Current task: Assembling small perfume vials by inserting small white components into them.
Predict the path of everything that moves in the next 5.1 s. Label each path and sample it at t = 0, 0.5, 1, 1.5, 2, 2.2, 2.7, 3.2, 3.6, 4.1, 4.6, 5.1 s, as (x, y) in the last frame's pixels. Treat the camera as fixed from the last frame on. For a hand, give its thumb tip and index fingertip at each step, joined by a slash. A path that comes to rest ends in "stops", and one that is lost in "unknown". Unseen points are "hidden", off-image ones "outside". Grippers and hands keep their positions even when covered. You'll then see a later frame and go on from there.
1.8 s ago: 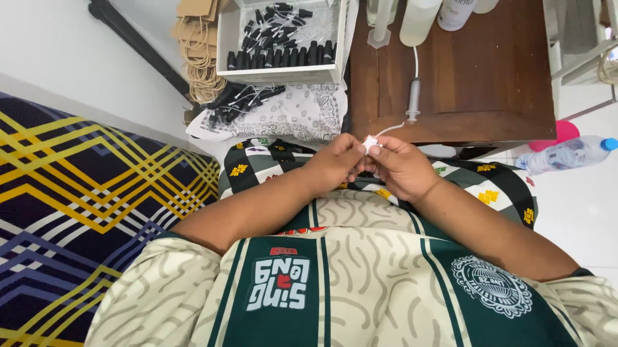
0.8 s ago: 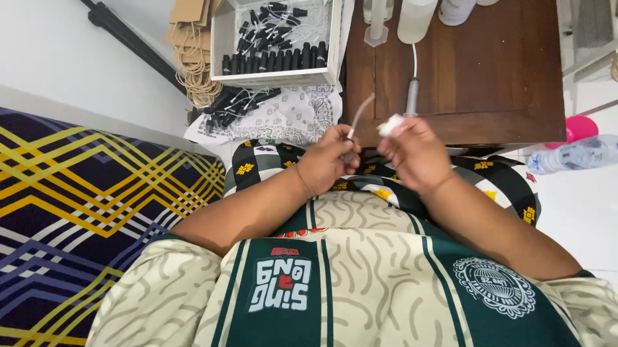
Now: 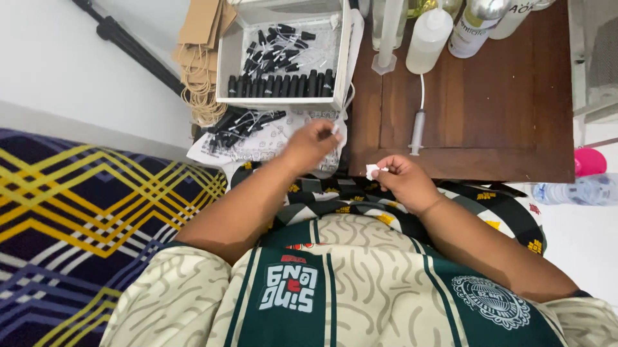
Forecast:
black spray pump with dip tube: (326, 133) (304, 61) (298, 49) hidden hidden hidden hidden hidden hidden hidden hidden hidden
crumpled white tissue: (373, 172) (366, 167) (365, 159) (363, 162) (368, 170) (379, 172) (394, 179) (393, 180) (396, 182) (390, 162) (377, 167) (364, 184)
black spray pump with dip tube: hidden hidden hidden hidden hidden hidden hidden hidden hidden (269, 143) (340, 178) (360, 192)
left hand: (340, 139)/(335, 134) (309, 65)/(306, 58) (291, 50)/(294, 42) (248, 39)/(249, 29) (259, 125)/(251, 118) (238, 126)/(233, 119) (248, 139)/(247, 133) (259, 139)/(254, 129) (262, 138)/(257, 137) (260, 145)/(272, 135) (331, 179)/(344, 164) (363, 199)/(359, 188)
right hand: (374, 174)/(376, 168) (367, 169)/(369, 164) (365, 160)/(368, 156) (365, 163)/(366, 161) (371, 172)/(372, 166) (381, 176)/(384, 172) (394, 182)/(399, 178) (392, 185)/(398, 181) (394, 185)/(399, 181) (394, 163)/(397, 163) (384, 173)/(377, 164) (361, 188)/(361, 184)

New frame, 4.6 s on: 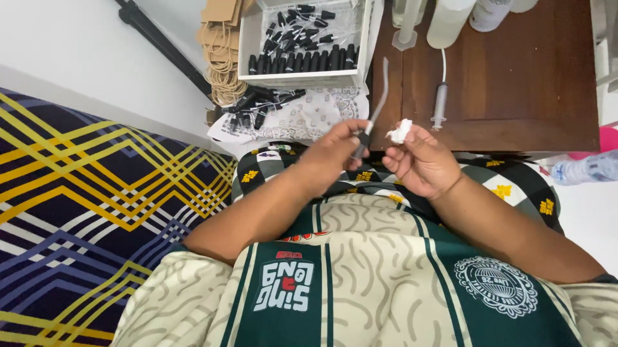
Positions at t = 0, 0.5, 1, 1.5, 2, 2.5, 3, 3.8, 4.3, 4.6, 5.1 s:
crumpled white tissue: (400, 131) (386, 149) (408, 130) (437, 116) (391, 182) (398, 170) (403, 155) (421, 153) (431, 146) (436, 140) (435, 146)
black spray pump with dip tube: (363, 140) (381, 159) (379, 171) (368, 160) (381, 162) (371, 153) (345, 132) (325, 126) (306, 124) stops
left hand: (354, 141)/(367, 127) (385, 165)/(379, 157) (384, 173)/(382, 168) (369, 158)/(377, 148) (379, 157)/(386, 148) (383, 154)/(371, 159) (334, 137)/(350, 132) (320, 118)/(317, 117) (296, 124)/(319, 117) (295, 129)/(312, 122) (298, 126)/(315, 121)
right hand: (406, 137)/(399, 128) (383, 153)/(383, 149) (407, 132)/(408, 134) (437, 116)/(432, 107) (383, 169)/(387, 179) (385, 173)/(398, 176) (389, 159)/(397, 160) (407, 155)/(412, 161) (417, 142)/(421, 151) (427, 138)/(440, 144) (420, 143)/(436, 150)

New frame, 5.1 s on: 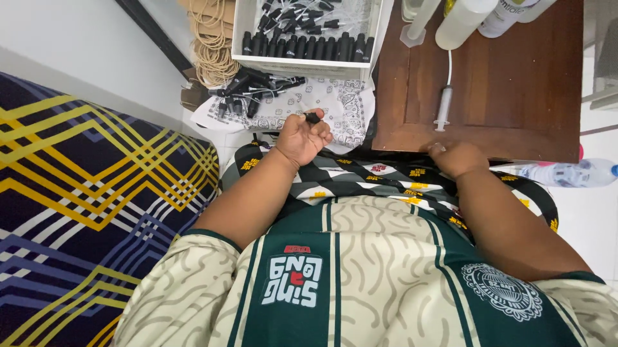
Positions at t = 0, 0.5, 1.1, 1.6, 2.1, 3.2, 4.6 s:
crumpled white tissue: (439, 147) (438, 147) (435, 150) (435, 160) (430, 173) (417, 173) (411, 176)
black spray pump with dip tube: (312, 118) (313, 122) (329, 135) (356, 134) (400, 150) (391, 164) (384, 162)
left hand: (303, 117)/(322, 113) (305, 121)/(322, 117) (320, 135)/(339, 132) (346, 138)/(368, 129) (422, 170)/(412, 144) (409, 185)/(402, 163) (400, 179)/(396, 160)
right hand: (428, 143)/(438, 150) (428, 148)/(439, 149) (421, 152)/(429, 155) (434, 150)/(430, 159) (419, 180)/(418, 172) (411, 173)/(411, 166) (409, 182)/(409, 173)

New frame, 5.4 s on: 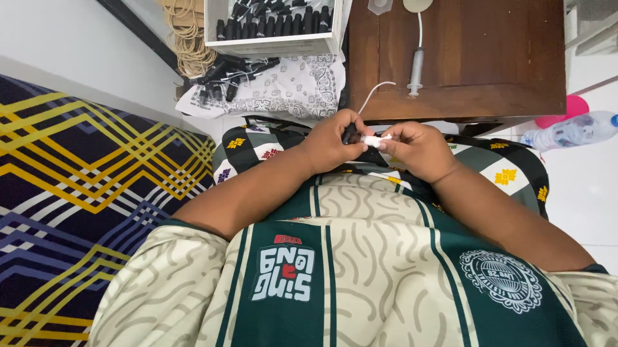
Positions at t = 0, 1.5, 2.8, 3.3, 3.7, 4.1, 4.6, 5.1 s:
crumpled white tissue: (374, 141) (376, 140) (388, 139) (390, 136) (394, 127) (401, 109) (389, 110) (387, 108)
black spray pump with dip tube: (350, 131) (348, 126) (374, 128) (369, 121) (354, 123) (323, 59) outside hidden
left hand: (364, 144)/(362, 129) (369, 141)/(360, 124) (387, 142)/(377, 138) (385, 141)/(378, 135) (373, 134)/(367, 121) (340, 74)/(333, 58) outside outside
right hand: (380, 148)/(382, 141) (383, 143)/(385, 137) (387, 139)/(390, 139) (392, 135)/(395, 134) (405, 124)/(412, 123) (412, 103)/(414, 98) (396, 103)/(395, 97) (398, 97)/(388, 92)

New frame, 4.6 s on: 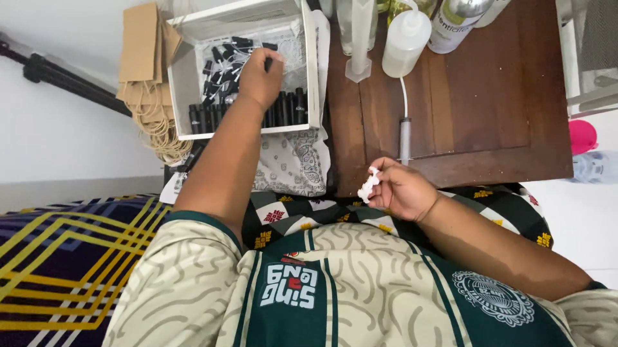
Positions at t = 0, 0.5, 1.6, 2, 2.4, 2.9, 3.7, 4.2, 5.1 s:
crumpled white tissue: (369, 185) (366, 184) (404, 199) (400, 207) (380, 251) (412, 222) (388, 237) (378, 236) (382, 229)
black perfume vial: hidden hidden (193, 150) (188, 152) (203, 186) (365, 215) (378, 218) (375, 220) (371, 218)
left hand: (278, 60)/(280, 62) (233, 72)/(232, 62) (198, 160)/(188, 151) (190, 166)/(185, 152) (199, 203)/(206, 187) (356, 221)/(357, 218) (378, 239)/(375, 216) (376, 242)/(370, 214) (372, 243)/(359, 208)
right hand: (375, 177)/(373, 171) (375, 173)/(366, 168) (414, 187)/(400, 181) (409, 203)/(399, 192) (379, 236)/(368, 218) (417, 211)/(439, 213) (396, 238)/(387, 238) (391, 240)/(380, 246) (386, 229)/(383, 233)

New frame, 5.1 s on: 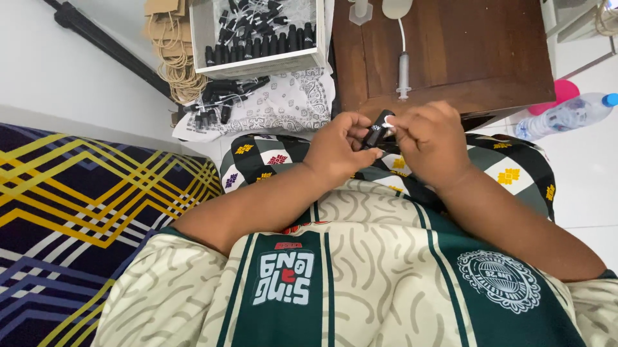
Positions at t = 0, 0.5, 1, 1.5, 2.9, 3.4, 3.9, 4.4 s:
crumpled white tissue: (389, 123) (387, 126) (377, 147) (393, 129) (383, 143) (383, 149) (391, 141) (390, 127)
left hand: (379, 152)/(367, 124) (380, 149)/(369, 127) (374, 142)/(377, 129) (379, 146)/(380, 133) (373, 137)/(380, 126) (375, 139)/(381, 121) (372, 141)/(381, 133) (362, 131)/(368, 128)
right hand: (393, 124)/(390, 127) (395, 129)/(388, 132) (383, 148)/(376, 152) (399, 131)/(392, 131) (389, 145)/(383, 148) (388, 147)/(384, 151) (397, 144)/(393, 144) (400, 129)/(392, 126)

